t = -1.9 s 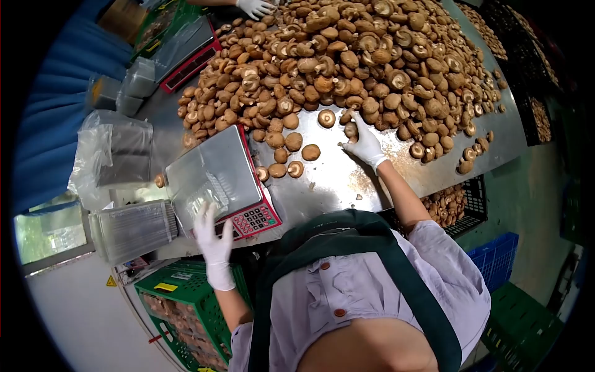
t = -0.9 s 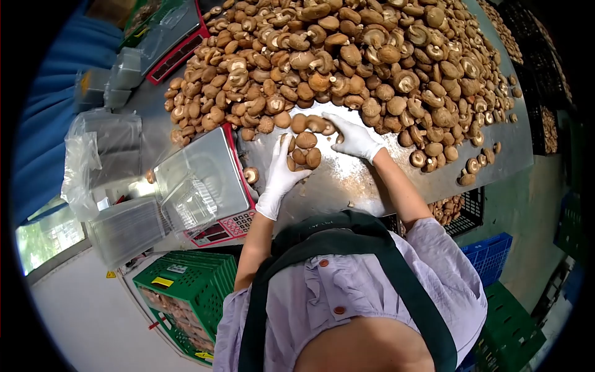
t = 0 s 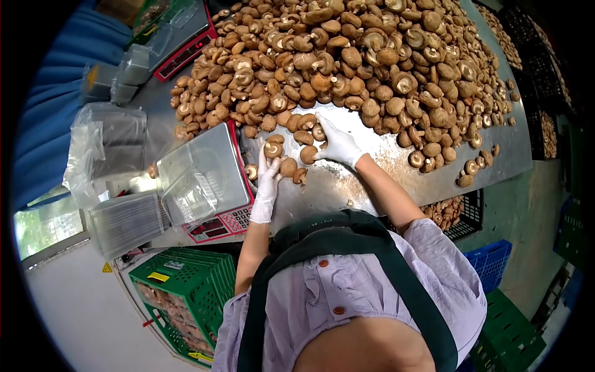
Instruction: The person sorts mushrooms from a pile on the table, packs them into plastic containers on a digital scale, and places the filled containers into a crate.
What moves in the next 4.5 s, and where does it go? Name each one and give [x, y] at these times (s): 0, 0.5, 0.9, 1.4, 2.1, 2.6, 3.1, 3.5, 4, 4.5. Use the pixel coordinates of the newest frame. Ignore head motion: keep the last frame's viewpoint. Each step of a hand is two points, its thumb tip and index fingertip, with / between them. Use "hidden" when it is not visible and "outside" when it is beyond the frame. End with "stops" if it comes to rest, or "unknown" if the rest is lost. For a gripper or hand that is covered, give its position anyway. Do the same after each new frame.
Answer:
bunch of brown mushrooms: [294, 145] [295, 142] [286, 150] [186, 183] [191, 197] [199, 188] stops
large brown mushroom: hidden hidden hidden [162, 176] [162, 198] [172, 187] [375, 178] hidden hidden hidden
left hand: [281, 158]/[271, 144] [302, 156]/[276, 126] [289, 165]/[261, 133] [184, 205]/[148, 185] [165, 206]/[159, 190] [154, 202]/[154, 192] [188, 198]/[173, 193] [185, 194]/[168, 184] [191, 196]/[178, 187] [325, 161]/[314, 134]
right hand: [315, 156]/[317, 112] [310, 159]/[303, 119] [298, 174]/[294, 129] [198, 205]/[170, 169] [179, 204]/[162, 185] [179, 198]/[170, 178] [364, 187]/[381, 172] [430, 192]/[440, 186] [342, 94]/[342, 78] [335, 145]/[329, 139]

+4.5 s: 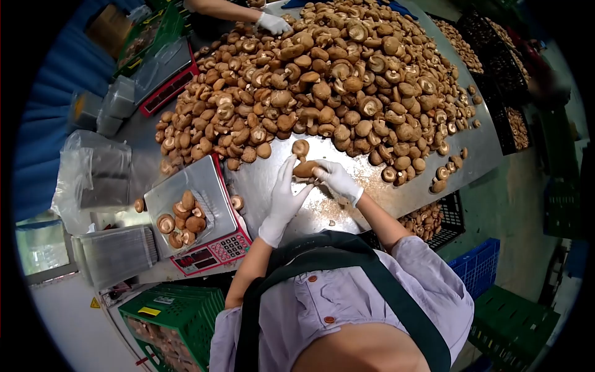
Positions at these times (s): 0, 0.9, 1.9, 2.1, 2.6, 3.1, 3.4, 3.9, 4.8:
clear plastic clamshell container: [184, 221] [184, 221] [184, 221] [184, 221] [195, 212] [184, 221] [185, 220] [210, 262] [190, 318]
bunch of brown mushrooms: [184, 220] [184, 220] [186, 218] [183, 221] [183, 221] [181, 222] [182, 221] [205, 265] [188, 320]
oval brown mushroom: [306, 169] [268, 194] [175, 226] [175, 225] [175, 225] [176, 225] [179, 223] hidden hidden
small brown mushroom: [300, 148] [317, 150] stops
left hand: [305, 183]/[293, 159] [272, 195]/[269, 183] [184, 239]/[153, 228] [152, 239]/[138, 231] [135, 200]/[137, 194] [166, 250]/[158, 241] [175, 253]/[175, 249] [185, 271]/[172, 267] [194, 332]/[178, 318]
right hand: [313, 168]/[307, 164] [291, 181]/[290, 170] [198, 237]/[180, 216] [208, 214]/[198, 193] [239, 195]/[236, 178] [210, 212]/[210, 198] [211, 220]/[210, 215] [225, 229]/[215, 232] [212, 304]/[202, 301]

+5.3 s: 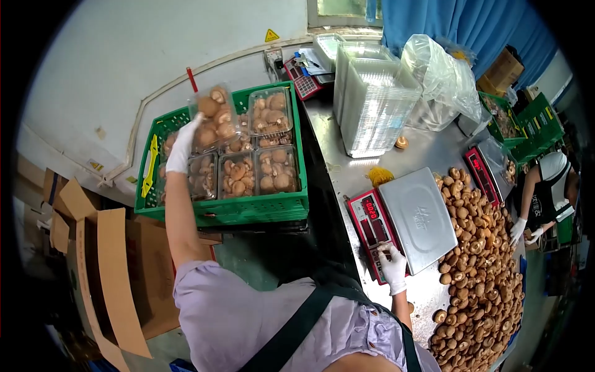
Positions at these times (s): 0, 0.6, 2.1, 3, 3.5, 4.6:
clear plastic clamshell container: [214, 117] [235, 115] hidden hidden hidden hidden
clear plastic clamshell container: hidden hidden [421, 228] [432, 235] stops
bunch of brown mushrooms: [214, 117] [235, 115] hidden hidden hidden hidden
left hand: [202, 118]/[206, 119] [390, 94]/[391, 73] [406, 235]/[409, 230] [432, 358]/[453, 360] [435, 333]/[451, 336] [427, 324]/[443, 316]
right hand: [380, 253]/[380, 249] [392, 268]/[392, 264] [404, 324]/[402, 321] [452, 366]/outside [454, 341]/[462, 342] [434, 344]/[441, 343]

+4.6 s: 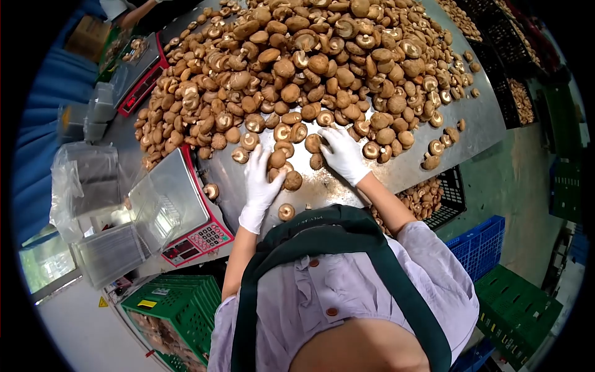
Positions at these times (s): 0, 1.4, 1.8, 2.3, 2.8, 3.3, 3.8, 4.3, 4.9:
handful of brown mushrooms: [277, 166] [276, 179] [261, 180] [255, 183] [251, 183] [271, 191] [247, 192] [236, 187] [257, 189]
round brown mushroom: hidden hidden hidden hidden hidden hidden hidden [282, 156] [281, 179]
left hand: [281, 171]/[266, 149] [281, 187]/[266, 171] [263, 181]/[259, 162] [254, 188]/[252, 168] [256, 177]/[249, 164] [244, 184]/[270, 172] [231, 199]/[243, 173] [220, 191]/[229, 169] [232, 174]/[256, 166]
right hand: [322, 146]/[321, 133] [343, 134]/[335, 141] [324, 159]/[321, 140] [288, 137]/[289, 128] [290, 142]/[290, 135] [274, 154]/[271, 142] [265, 140]/[260, 130] [270, 144]/[268, 145] [263, 164]/[258, 162]

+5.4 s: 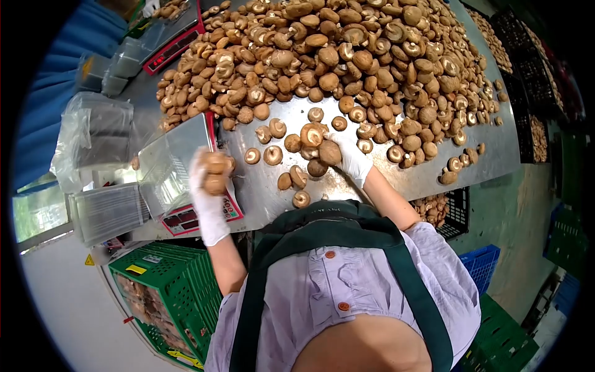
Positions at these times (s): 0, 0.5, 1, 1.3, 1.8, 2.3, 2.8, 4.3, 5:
handful of brown mushrooms: [216, 173] [193, 174] [173, 174] stops
round brown mushroom: [330, 153] [321, 147] [320, 96] hidden hidden hidden hidden hidden hidden
pair of brown mushrooms: hidden hidden hidden hidden hidden [278, 143] [262, 146] [275, 170] [317, 169]
left hand: [205, 166]/[202, 149] [189, 160]/[177, 151] [293, 177]/[280, 154] [270, 172]/[254, 149] [282, 169]/[269, 148] [269, 141]/[276, 138] [248, 144]/[263, 138] [268, 180]/[264, 161] [316, 167]/[317, 156]
right hand: [325, 131]/[315, 133] [328, 134]/[317, 134] [333, 139]/[318, 144] [339, 135]/[338, 131] [319, 129]/[319, 115] [339, 142]/[338, 136] [309, 155]/[309, 141] [324, 177]/[321, 157] [336, 162]/[328, 148]

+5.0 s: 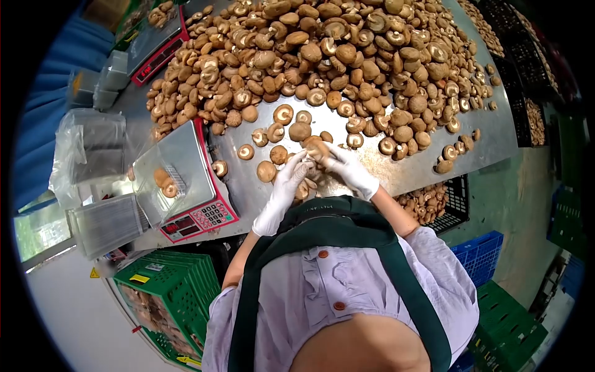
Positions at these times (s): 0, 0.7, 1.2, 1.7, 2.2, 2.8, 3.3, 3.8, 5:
pair of brown mushrooms: [305, 167] [156, 195] [155, 205] stops
left hand: [305, 166]/[306, 154] [165, 183]/[151, 179] [296, 191]/[290, 160] [322, 163]/[314, 137] [329, 169]/[319, 153] [326, 149]/[327, 119] [318, 168]/[320, 147] [322, 146]/[318, 128] [298, 152]/[305, 147]
right hand: [324, 159]/[316, 145] [343, 149]/[344, 137] [341, 162]/[344, 142] [353, 152]/[345, 147] [362, 140]/[365, 120] [351, 152]/[352, 140] [367, 108]/[374, 94] [346, 143]/[341, 120] [330, 131]/[328, 116]

